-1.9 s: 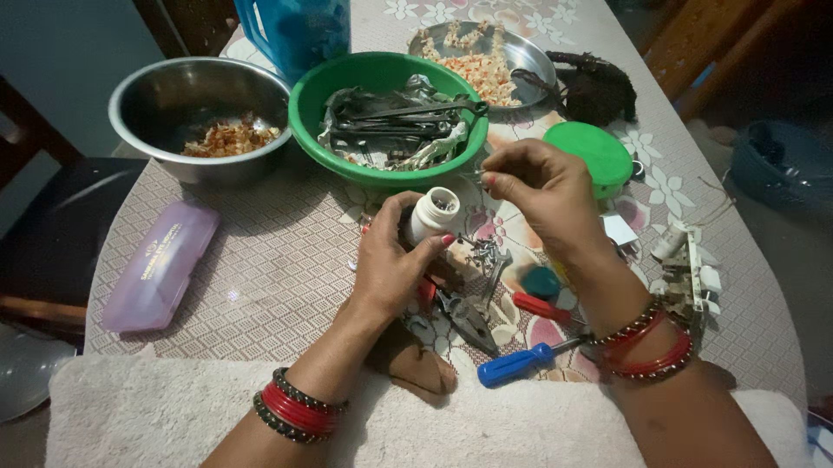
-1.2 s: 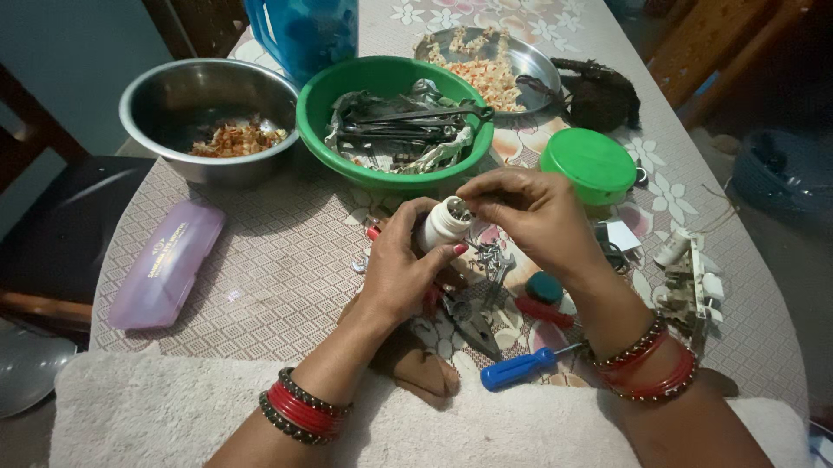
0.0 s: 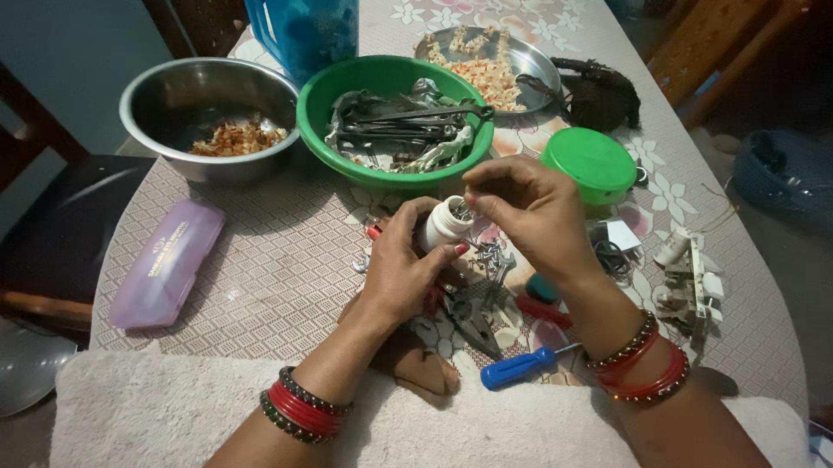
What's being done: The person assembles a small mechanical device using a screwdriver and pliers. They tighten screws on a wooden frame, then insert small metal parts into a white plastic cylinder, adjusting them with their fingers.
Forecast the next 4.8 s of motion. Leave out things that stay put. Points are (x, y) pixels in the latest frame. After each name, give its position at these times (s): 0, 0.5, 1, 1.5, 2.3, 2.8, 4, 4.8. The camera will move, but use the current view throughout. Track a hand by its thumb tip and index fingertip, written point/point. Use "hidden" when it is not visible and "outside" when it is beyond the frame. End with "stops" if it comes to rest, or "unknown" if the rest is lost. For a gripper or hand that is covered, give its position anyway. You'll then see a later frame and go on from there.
small white plastic bottle: (445, 224) (444, 223) (444, 222) (444, 225) (453, 231) (451, 228) (500, 207) (509, 207)
left hand: (464, 250)/(441, 206) (464, 249)/(440, 205) (463, 250)/(439, 206) (462, 243)/(439, 201) (465, 252)/(452, 202) (464, 242)/(441, 199) (430, 220)/(425, 199) (431, 221)/(427, 201)
right hand: (474, 198)/(472, 179) (471, 210)/(466, 187) (465, 204)/(462, 187) (453, 236)/(450, 202) (475, 211)/(463, 231) (461, 255)/(448, 201) (493, 206)/(504, 182) (501, 204)/(509, 182)

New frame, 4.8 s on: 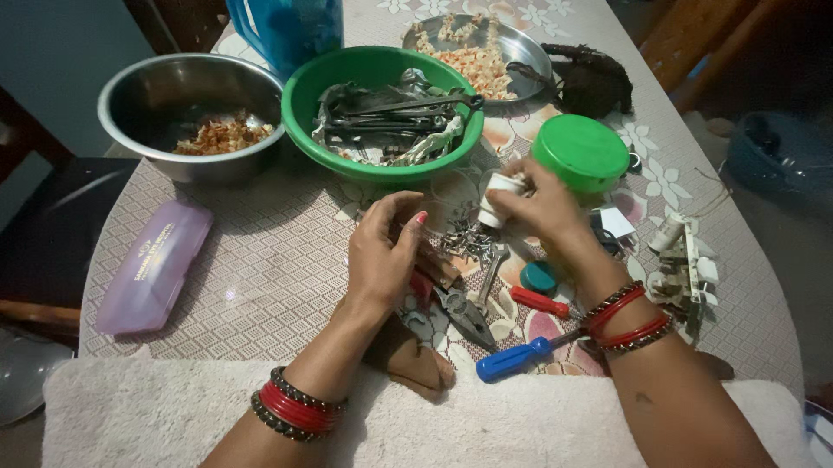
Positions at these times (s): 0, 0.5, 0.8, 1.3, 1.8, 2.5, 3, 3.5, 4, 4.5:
small white plastic bottle: (501, 200) (501, 187) (493, 190) (504, 182) (489, 194) (498, 184) (502, 178) (503, 185) (494, 190) (476, 232)
left hand: (422, 217)/(417, 196) (421, 218)/(418, 199) (421, 220)/(420, 204) (422, 219)/(421, 202) (430, 228)/(425, 201) (431, 225)/(427, 202) (427, 225)/(426, 201) (371, 194)/(370, 180) (418, 217)/(411, 183) (466, 258)/(473, 195)
right hand: (493, 197)/(501, 175) (498, 181)/(505, 161) (485, 186)/(498, 165) (507, 169)/(515, 159) (510, 168)/(470, 180) (491, 181)/(504, 155) (502, 172)/(511, 155) (512, 163)/(510, 160) (510, 159)/(490, 175) (479, 187)/(454, 199)

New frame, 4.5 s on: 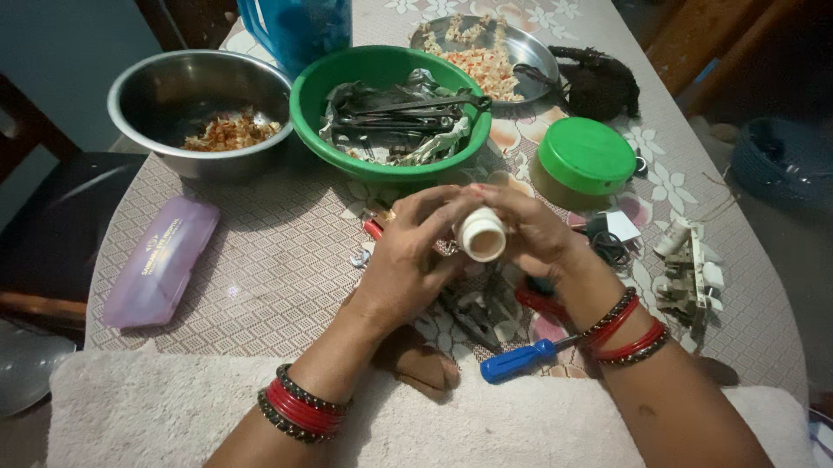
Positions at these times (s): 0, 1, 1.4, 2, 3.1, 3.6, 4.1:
small white plastic bottle: (480, 231) (449, 216) (443, 222) (444, 209) (453, 215) stops
left hand: (470, 258)/(478, 194) (462, 239)/(432, 187) (468, 238)/(435, 190) (462, 228)/(436, 180) (460, 241)/(464, 174) (470, 227)/(444, 181) (462, 222)/(428, 187)
right hand: (484, 186)/(459, 198) (490, 166)/(456, 197) (470, 192)/(450, 211) (475, 191)/(454, 208) (476, 193)/(454, 214) (482, 216)/(462, 222) (497, 204)/(468, 211)

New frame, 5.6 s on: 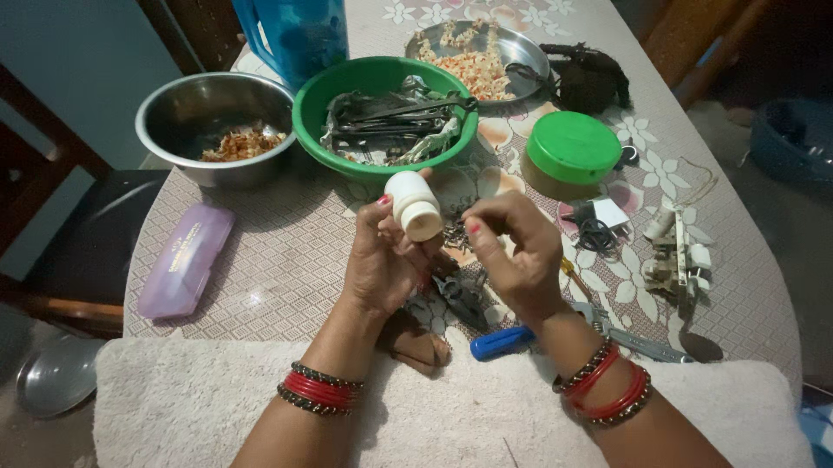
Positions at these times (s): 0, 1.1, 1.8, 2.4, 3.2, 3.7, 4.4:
small white plastic bottle: (414, 205) (438, 208) (461, 225) (450, 218) (447, 208) (432, 203) (436, 203)
left hand: (387, 194)/(429, 172) (452, 225)/(418, 168) (482, 245)/(454, 194) (441, 215)/(434, 193) (453, 224)/(441, 169) (418, 199)/(410, 167) (426, 201)/(417, 168)
right hand: (469, 221)/(470, 216) (469, 219)/(440, 208) (487, 215)/(450, 213) (472, 224)/(464, 211) (498, 208)/(465, 211) (454, 236)/(439, 213) (465, 225)/(448, 204)

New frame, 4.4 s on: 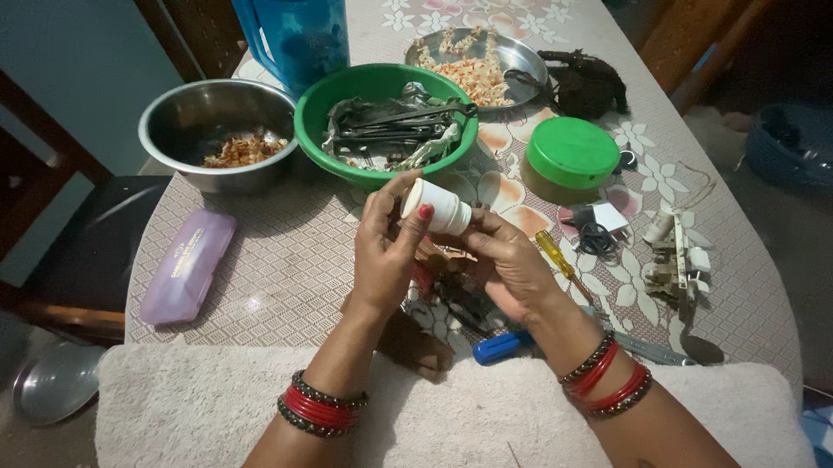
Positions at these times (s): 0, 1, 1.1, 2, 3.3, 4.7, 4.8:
small white plastic bottle: (436, 208) (435, 207) (434, 210) (432, 213) (441, 210) (473, 213) (482, 215)
left hand: (427, 206)/(418, 174) (433, 212)/(418, 172) (433, 212)/(419, 174) (424, 207)/(419, 181) (443, 225)/(433, 172) (441, 217)/(448, 207) (431, 214)/(444, 207)
right hand: (465, 230)/(449, 209) (475, 225)/(430, 220) (472, 227)/(426, 219) (457, 239)/(436, 221) (484, 222)/(457, 210) (501, 213)/(477, 190) (512, 205)/(483, 191)

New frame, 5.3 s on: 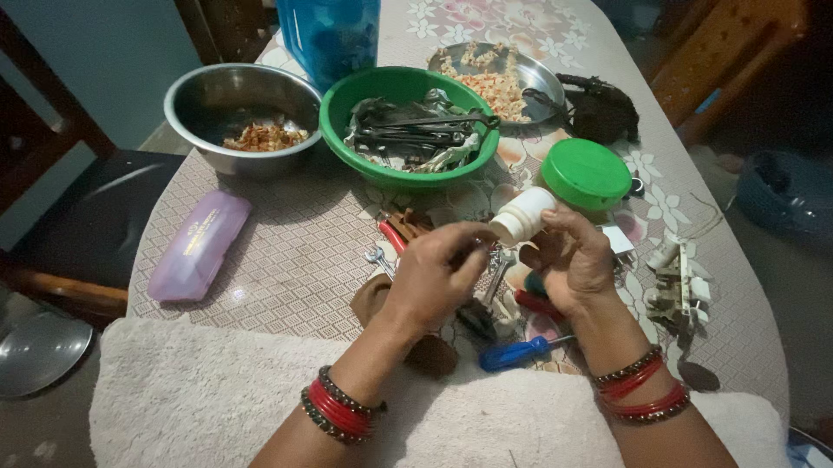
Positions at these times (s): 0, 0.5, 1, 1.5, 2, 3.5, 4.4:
small white plastic bottle: (523, 216) (514, 210) (513, 211) (523, 206) (554, 207) (537, 219) (518, 227)
left hand: (483, 247)/(491, 234) (477, 247)/(489, 215) (461, 230)/(482, 216) (465, 240)/(488, 220) (497, 257)/(498, 234) (504, 272)/(519, 249) (482, 256)/(517, 238)
right hand: (552, 210)/(535, 200) (534, 228)/(531, 177) (540, 224)/(530, 182) (547, 214)/(548, 186) (591, 191)/(554, 179) (565, 232)/(560, 185) (537, 248)/(541, 194)

